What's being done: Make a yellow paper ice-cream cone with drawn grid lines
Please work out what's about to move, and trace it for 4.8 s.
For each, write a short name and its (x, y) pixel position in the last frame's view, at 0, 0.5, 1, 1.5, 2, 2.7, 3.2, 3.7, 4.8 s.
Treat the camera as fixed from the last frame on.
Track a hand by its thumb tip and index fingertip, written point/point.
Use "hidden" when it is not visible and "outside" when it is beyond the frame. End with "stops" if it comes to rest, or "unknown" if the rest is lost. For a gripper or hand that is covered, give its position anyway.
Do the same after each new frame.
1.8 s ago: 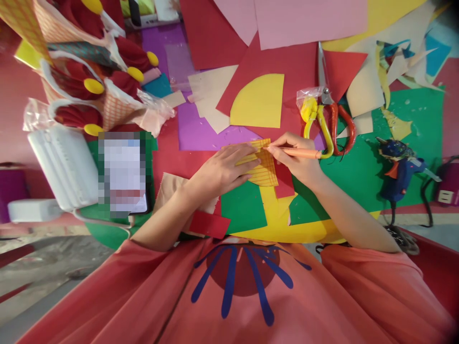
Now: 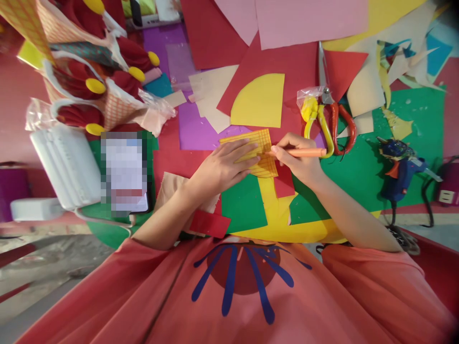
yellow paper quarter-circle with grid lines: (255, 152) (255, 151) (253, 148) (253, 147) (253, 148) (253, 148) (266, 169) (267, 170) (264, 164)
orange marker pen: (296, 153) (295, 155) (299, 152) (296, 156) (296, 154) (301, 151) (304, 152) (300, 150) (311, 150)
left hand: (250, 170)/(259, 160) (250, 169)/(258, 162) (250, 172)/(258, 162) (252, 176)/(259, 166) (252, 176)/(258, 167) (252, 176)/(259, 166) (256, 190)/(267, 175) (256, 193)/(268, 178) (254, 183)/(263, 169)
right hand: (270, 147)/(279, 157) (265, 153)/(283, 162) (271, 146)/(277, 159) (270, 150)/(280, 162) (271, 150)/(282, 161) (275, 155)/(283, 166) (275, 143)/(275, 152) (272, 141)/(273, 153) (283, 140)/(279, 151)

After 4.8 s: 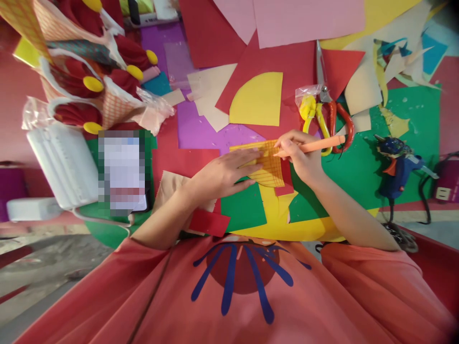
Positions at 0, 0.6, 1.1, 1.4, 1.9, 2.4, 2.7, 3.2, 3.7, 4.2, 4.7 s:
yellow paper quarter-circle with grid lines: (263, 162) (261, 159) (260, 154) (260, 153) (260, 154) (257, 147) stops
orange marker pen: (310, 147) (295, 148) (303, 148) (297, 147) (295, 150) (298, 148) (294, 149) (298, 148) (298, 148) (296, 152) (296, 152)
left hand: (253, 181)/(262, 168) (253, 180)/(261, 164) (252, 174)/(259, 160) (251, 175)/(258, 159) (252, 175)/(258, 161) (249, 170)/(257, 156) (250, 174)/(259, 162) (251, 176)/(259, 164) stops
right hand: (281, 138)/(278, 149) (267, 143)/(274, 150) (275, 140)/(275, 147) (274, 140)/(272, 150) (271, 145)/(271, 155) (275, 140)/(273, 150) (271, 142)/(273, 153) (275, 142)/(279, 157) (274, 149)/(281, 160) (274, 152)/(284, 162) (275, 153)/(285, 164)

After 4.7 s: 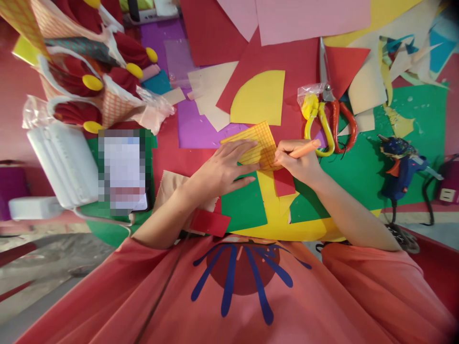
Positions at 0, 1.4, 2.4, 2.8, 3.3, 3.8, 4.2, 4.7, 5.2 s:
yellow paper quarter-circle with grid lines: (257, 146) (264, 167) (264, 167) (263, 158) (263, 159) (263, 159) (262, 157) (260, 149) (259, 150)
left hand: (254, 178)/(260, 166) (254, 183)/(261, 168) (255, 183)/(262, 169) (252, 175)/(261, 159) (253, 175)/(262, 160) (253, 175)/(262, 159) (253, 173)/(261, 158) (252, 173)/(260, 151) (251, 174)/(259, 158)
right hand: (276, 154)/(286, 164) (275, 142)/(273, 149) (274, 146)/(277, 155) (276, 141)/(275, 147) (272, 144)/(275, 153) (272, 145)/(276, 155) (277, 141)/(280, 152) (271, 145)/(273, 151) (271, 144)/(275, 154)

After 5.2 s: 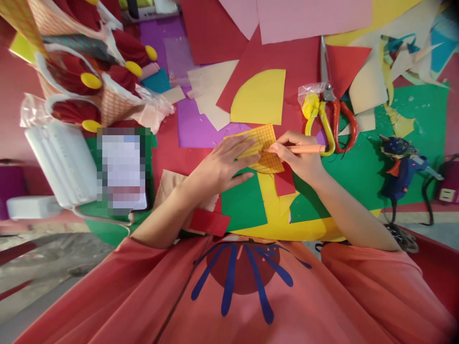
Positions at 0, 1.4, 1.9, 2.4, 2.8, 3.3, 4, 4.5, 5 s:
yellow paper quarter-circle with grid lines: (260, 149) (257, 144) (257, 144) (256, 144) (256, 144) (257, 143) (267, 164) stops
orange marker pen: (296, 149) (297, 150) (296, 149) (299, 149) (297, 152) (297, 152) (305, 143) (299, 146) (296, 148)
left hand: (251, 174)/(259, 158) (252, 173)/(259, 161) (251, 174)/(260, 164) (251, 174)/(260, 164) (252, 174)/(259, 164) (252, 174)/(259, 164) (255, 185)/(264, 173) stops
right hand: (272, 144)/(275, 154) (272, 146)/(279, 156) (272, 145)/(273, 156) (274, 144)/(278, 157) (274, 151)/(281, 163) (276, 151)/(282, 163) (280, 137)/(276, 141) (273, 144)/(270, 147) (271, 145)/(270, 150)

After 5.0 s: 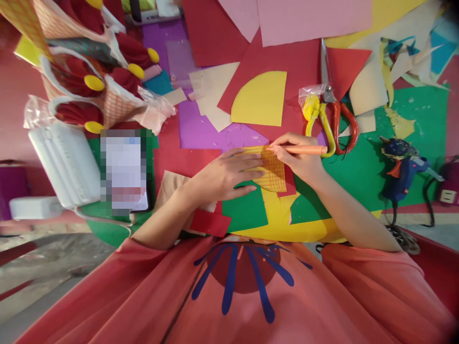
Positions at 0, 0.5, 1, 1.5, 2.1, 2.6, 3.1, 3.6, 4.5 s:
yellow paper quarter-circle with grid lines: (268, 167) (267, 166) (262, 161) (263, 160) (263, 159) (262, 153) (262, 153) (260, 149) (261, 149)
left hand: (256, 186)/(264, 176) (255, 185)/(264, 174) (254, 181)/(262, 164) (254, 180)/(259, 165) (254, 176)/(258, 163) (252, 174)/(258, 156) (252, 173)/(259, 156) stops

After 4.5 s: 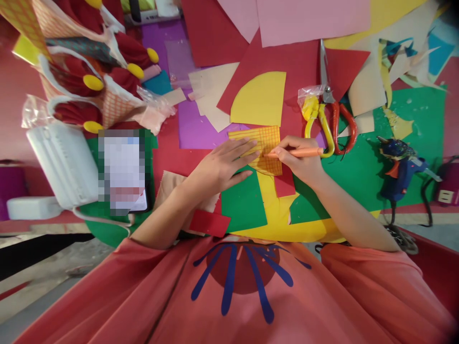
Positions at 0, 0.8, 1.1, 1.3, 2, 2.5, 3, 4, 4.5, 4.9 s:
yellow paper quarter-circle with grid lines: (260, 149) (258, 145) (258, 145) (258, 145) (258, 145) (257, 145) (257, 145) (269, 165) stops
left hand: (251, 172)/(261, 155) (250, 172)/(259, 157) (251, 172)/(258, 162) (250, 173)/(257, 164) (250, 174)/(256, 166) (250, 174)/(256, 166) (251, 174)/(257, 166) (254, 189)/(263, 173) stops
right hand: (274, 150)/(274, 159) (273, 149)/(274, 157) (274, 148)/(275, 157) (273, 149)/(274, 157) (274, 153)/(277, 163) (274, 150)/(277, 160) (274, 153)/(276, 163) (283, 141)/(278, 147) (277, 141)/(273, 147) (277, 140)/(273, 148)

